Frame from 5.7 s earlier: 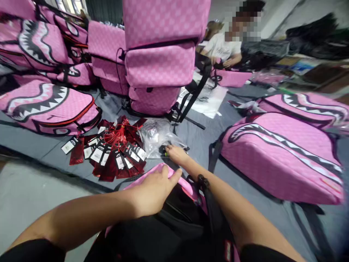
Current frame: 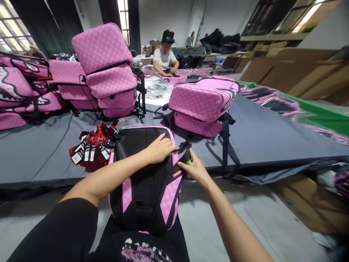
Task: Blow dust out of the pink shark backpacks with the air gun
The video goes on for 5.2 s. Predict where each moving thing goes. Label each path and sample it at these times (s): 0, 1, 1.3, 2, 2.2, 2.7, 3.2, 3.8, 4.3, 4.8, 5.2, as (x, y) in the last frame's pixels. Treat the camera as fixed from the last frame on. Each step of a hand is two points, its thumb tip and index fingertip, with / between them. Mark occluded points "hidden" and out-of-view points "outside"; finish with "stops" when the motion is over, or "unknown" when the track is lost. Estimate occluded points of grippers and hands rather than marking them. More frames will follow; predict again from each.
pink shark backpack: (145, 178) (154, 158) (153, 158) (149, 158) (150, 158) (150, 157) (151, 156) (151, 155) (151, 157) (150, 169) (154, 178)
green pen-shaped tool: (188, 162) (188, 178) (197, 166) (189, 166) (190, 166) (186, 166) (188, 162) (188, 164) (188, 163) (178, 167) (169, 171)
left hand: (172, 154)/(172, 150) (172, 151)/(164, 146) (170, 162)/(167, 155) (167, 161)/(165, 163) (167, 160)/(165, 163) (166, 161)/(167, 164) (166, 161)/(170, 162) (167, 160)/(168, 162) (167, 158)/(165, 159) (169, 163)/(162, 156) (151, 149)/(156, 135)
right hand: (181, 161)/(190, 148) (180, 170)/(183, 165) (183, 163)/(184, 164) (175, 163)/(174, 168) (175, 163)/(174, 168) (174, 163)/(174, 165) (174, 161)/(174, 166) (174, 162)/(176, 164) (175, 162)/(176, 163) unknown

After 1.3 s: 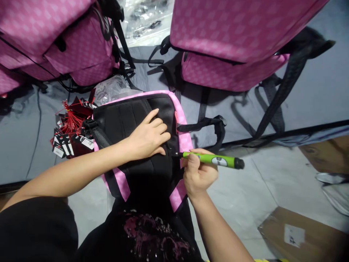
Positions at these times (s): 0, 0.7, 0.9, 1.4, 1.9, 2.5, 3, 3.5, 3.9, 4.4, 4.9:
pink shark backpack: (143, 149) (139, 148) (140, 147) (140, 145) (142, 143) (141, 142) (142, 146) (129, 190) (141, 192) (148, 181) (149, 179)
green pen-shaped tool: (213, 159) (198, 159) (200, 158) (194, 157) (197, 152) (197, 155) (197, 154) (180, 169) (163, 184) (161, 188) (172, 173)
left hand: (169, 152)/(164, 141) (165, 152)/(162, 153) (164, 151)/(162, 152) (163, 150)/(164, 152) (163, 150)/(170, 151) (164, 149)/(167, 150) (164, 146)/(162, 145) (160, 184)/(147, 166) (133, 145)/(138, 119) (142, 151)/(160, 121) (143, 148)/(156, 121)
right hand: (189, 155)/(190, 153) (176, 153)/(175, 158) (176, 154)/(175, 157) (174, 152)/(175, 153) (174, 151)/(175, 155) (175, 151)/(178, 151) (175, 153)/(178, 152) unknown

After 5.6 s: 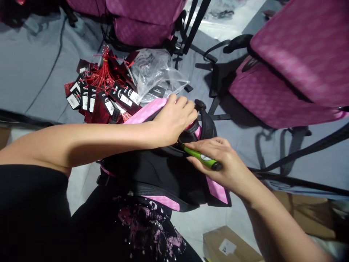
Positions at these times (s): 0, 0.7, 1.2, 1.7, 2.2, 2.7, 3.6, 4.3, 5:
pink shark backpack: (164, 160) (165, 158) (163, 157) (161, 157) (161, 159) (165, 161) (175, 170) (171, 165) (165, 165)
green pen-shaped tool: (202, 157) (197, 156) (193, 154) (190, 152) (192, 154) (193, 153) (185, 154) (167, 144) (168, 145)
left hand: (181, 132)/(194, 114) (182, 131)/(192, 115) (182, 131)/(194, 116) (183, 130)/(194, 116) (182, 130)/(194, 116) (179, 130)/(192, 116) (148, 130)/(185, 104) (146, 127)/(170, 99) (146, 124)/(170, 99)
right hand: (190, 156)/(184, 147) (185, 152)/(179, 145) (184, 151)/(179, 145) (181, 150)/(178, 143) (183, 149)/(181, 144) (182, 147)/(179, 143) (177, 150)/(174, 143) (158, 141)/(156, 135) (158, 140)/(157, 135)

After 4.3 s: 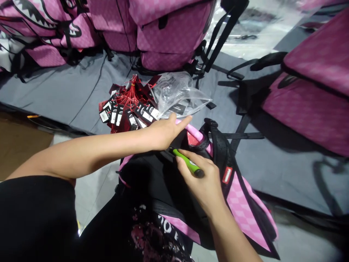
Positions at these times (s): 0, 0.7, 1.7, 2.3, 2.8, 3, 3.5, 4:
pink shark backpack: (191, 186) (186, 187) (184, 185) (176, 168) (179, 177) (176, 186) (178, 196) (172, 186)
green pen-shaped tool: (188, 162) (188, 164) (306, 137) (180, 111) (240, 121) (240, 160) (239, 165) (176, 163)
small black and pink card: hidden hidden hidden hidden (215, 113) (213, 142) (208, 148) (165, 158)
left hand: (165, 142)/(191, 117) (166, 139)/(191, 117) (162, 142)/(189, 119) (169, 141)/(189, 122) (190, 128)/(191, 106) (205, 147)/(208, 137) (166, 152)/(164, 133) (155, 160)/(151, 144)
right hand: (178, 158)/(176, 152) (178, 157)/(177, 152) (248, 120)/(235, 108) (185, 108)/(183, 107) (228, 110)/(217, 107) (220, 141)/(208, 133) (213, 156)/(208, 154) (187, 162)/(177, 161)

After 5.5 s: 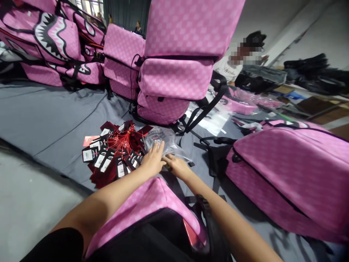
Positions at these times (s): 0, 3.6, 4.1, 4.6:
pink shark backpack: (155, 226) hidden hidden (238, 108)
clear plastic bag: (166, 144) (144, 143) stops
bunch of red hang tags: (115, 151) (115, 151) (115, 151) (109, 140)

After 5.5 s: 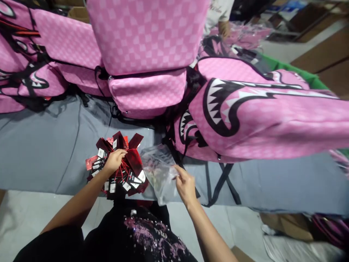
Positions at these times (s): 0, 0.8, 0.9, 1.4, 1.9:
green pen-shaped tool: (165, 161) (286, 213) (302, 212) outside outside
clear plastic bag: (159, 173) (329, 235) (341, 230) outside outside
bunch of red hang tags: (117, 167) (180, 187) (207, 199) (327, 194) outside
left hand: (124, 153)/(127, 154) (265, 220)/(267, 228) (319, 237)/(321, 246) outside outside
right hand: (180, 177)/(171, 167) outside outside outside outside

